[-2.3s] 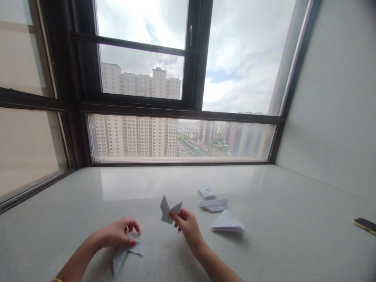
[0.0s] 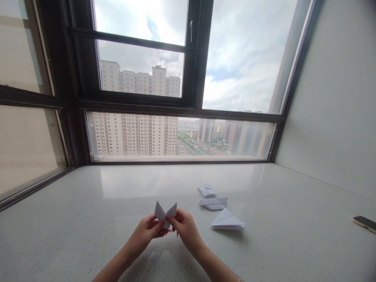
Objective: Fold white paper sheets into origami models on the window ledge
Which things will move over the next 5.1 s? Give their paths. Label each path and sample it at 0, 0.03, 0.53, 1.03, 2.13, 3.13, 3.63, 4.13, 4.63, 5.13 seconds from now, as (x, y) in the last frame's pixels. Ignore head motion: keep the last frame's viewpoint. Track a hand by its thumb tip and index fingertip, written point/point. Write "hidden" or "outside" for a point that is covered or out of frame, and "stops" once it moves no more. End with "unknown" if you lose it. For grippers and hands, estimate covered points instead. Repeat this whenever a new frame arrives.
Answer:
left hand: (166, 223)/(168, 219) (165, 223)/(168, 219) (165, 221)/(168, 218) (167, 222)/(167, 223) (166, 222)/(165, 228) (167, 223)/(165, 235) (165, 221)/(167, 231) stops
right hand: (166, 217)/(168, 221) (166, 217)/(167, 221) (169, 214)/(171, 211) (168, 217)/(168, 222) (167, 219)/(169, 225) (168, 219)/(169, 224) (175, 212)/(169, 207) (177, 211)/(170, 207) (177, 212)/(172, 209) (174, 213)/(171, 210)

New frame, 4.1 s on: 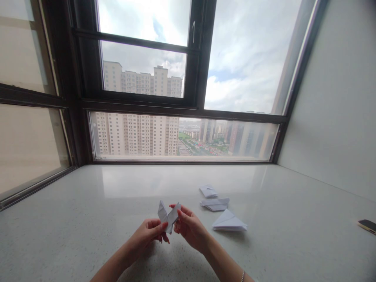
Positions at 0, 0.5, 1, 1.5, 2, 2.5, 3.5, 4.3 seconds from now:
right hand: (178, 212)/(171, 207) (178, 212)/(173, 210) (175, 213)/(173, 210) (169, 218)/(169, 224) stops

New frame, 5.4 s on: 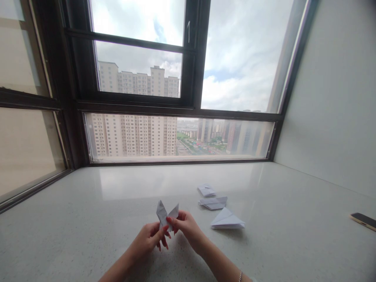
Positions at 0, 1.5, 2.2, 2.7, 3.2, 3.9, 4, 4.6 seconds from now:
white origami butterfly: (167, 215) (167, 216) (172, 221) (229, 255) (242, 255) stops
white origami butterfly: (166, 217) (166, 217) (171, 223) (228, 257) (241, 258) stops
left hand: (170, 228)/(171, 236) (168, 225)/(169, 245) (163, 219)/(156, 246) (165, 226)/(155, 251) (163, 225)/(154, 247) (165, 227)/(157, 247) (165, 227)/(157, 247) (165, 229)/(158, 244)
right hand: (168, 219)/(168, 225) (168, 219)/(168, 225) (173, 223)/(175, 228) (230, 258)/(237, 266) (245, 258)/(255, 263) (247, 255)/(251, 244) (247, 253)/(251, 243) (150, 269)/(151, 230)

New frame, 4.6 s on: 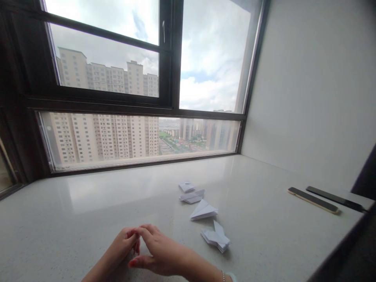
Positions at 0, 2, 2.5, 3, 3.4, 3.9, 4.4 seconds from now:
right hand: (131, 276)/(131, 236) (137, 250)/(129, 235) (139, 251)/(129, 235) (140, 262)/(130, 236) stops

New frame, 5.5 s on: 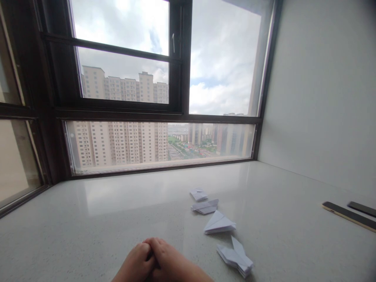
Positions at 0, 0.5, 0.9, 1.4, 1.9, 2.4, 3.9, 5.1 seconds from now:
left hand: (156, 253)/(157, 264) (156, 254)/(158, 263) (156, 253)/(158, 264) (156, 254)/(158, 264) (156, 254)/(159, 264) (156, 254)/(159, 263) (156, 255)/(158, 265) (162, 249)/(156, 274)
right hand: (153, 275)/(142, 251) (152, 273)/(143, 251) (153, 274)/(142, 251) (153, 273)/(142, 251) (152, 273)/(143, 251) (153, 274)/(142, 252) (153, 275)/(143, 251) (198, 202)/(198, 194)

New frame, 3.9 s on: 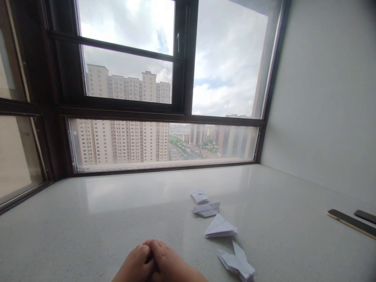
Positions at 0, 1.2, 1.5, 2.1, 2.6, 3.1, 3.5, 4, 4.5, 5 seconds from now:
white origami butterfly: (237, 262) (237, 262) (237, 262) (237, 262) (237, 262) (237, 262) (201, 251) (171, 259) stops
white origami butterfly: (236, 266) (236, 266) (236, 266) (236, 266) (236, 266) (236, 266) (201, 254) (174, 262) stops
small square origami piece: (200, 198) (200, 198) (200, 198) (152, 210) (152, 210) (152, 210) (152, 210) (150, 209) (150, 215) (153, 209)
white origami boat: (207, 210) (207, 210) (204, 211) (131, 225) (131, 225) (131, 225) (131, 225) (131, 225) (122, 224) (119, 225)
triangular origami piece: (220, 227) (220, 227) (220, 227) (220, 227) (185, 231) (155, 237) (151, 244) (152, 243) (152, 241) (153, 244)
left hand: (156, 257)/(157, 268) (162, 251)/(155, 277) (162, 251)/(155, 275) (161, 254)/(155, 274) (160, 252)/(155, 271) (157, 242)/(158, 245) (150, 239)/(149, 223) (150, 238)/(149, 221) (140, 239)/(141, 217) (143, 241)/(143, 218)
right hand: (152, 278)/(142, 253) (199, 204)/(199, 196) (205, 204)/(206, 197) (178, 214)/(179, 204) (188, 230)/(191, 222) (226, 276)/(221, 233) (199, 263)/(198, 237) (151, 216)/(152, 204) (157, 211)/(155, 213) (164, 210)/(157, 210)

